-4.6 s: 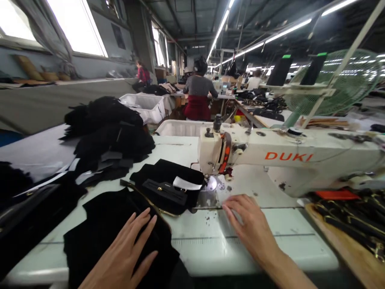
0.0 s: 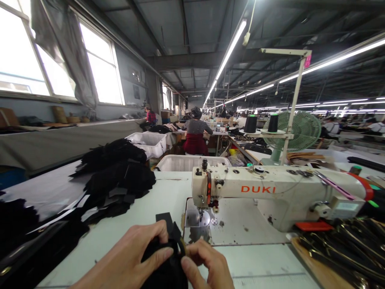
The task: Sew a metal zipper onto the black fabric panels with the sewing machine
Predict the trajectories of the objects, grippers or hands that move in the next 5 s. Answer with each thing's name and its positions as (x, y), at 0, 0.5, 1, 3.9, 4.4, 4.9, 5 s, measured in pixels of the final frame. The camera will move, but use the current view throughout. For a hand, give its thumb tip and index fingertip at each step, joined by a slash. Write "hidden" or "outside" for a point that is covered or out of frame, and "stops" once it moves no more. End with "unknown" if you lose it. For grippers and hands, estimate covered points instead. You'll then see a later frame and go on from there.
plain black fabric panel: (164, 269) (162, 270) (158, 280) (139, 261) (135, 269) outside outside
black fabric panel with gold metal zipper: (173, 237) (175, 247) (177, 244) (155, 230) (149, 237) (136, 256) (140, 275)
left hand: (167, 246)/(159, 252) (168, 246)/(155, 255) (174, 245)/(167, 249) unknown
right hand: (178, 264)/(179, 266) (176, 268)/(174, 267) (181, 265)/(180, 272) outside/(178, 261) outside/(177, 270) outside/(154, 280) outside

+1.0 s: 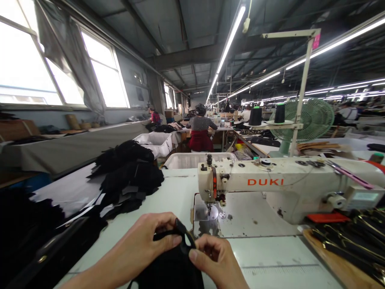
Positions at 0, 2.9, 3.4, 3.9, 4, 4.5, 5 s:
plain black fabric panel: (170, 267) (151, 250) (149, 258) (149, 279) outside outside outside
black fabric panel with gold metal zipper: (185, 235) (164, 223) (160, 229) (149, 247) (154, 263) (178, 261) (175, 271)
right hand: (190, 254)/(190, 260) (178, 287)/(188, 250) (180, 285)/(187, 259) (180, 288)/(167, 268) outside/(169, 278) (198, 281)/(192, 255) (188, 278)/(195, 278)

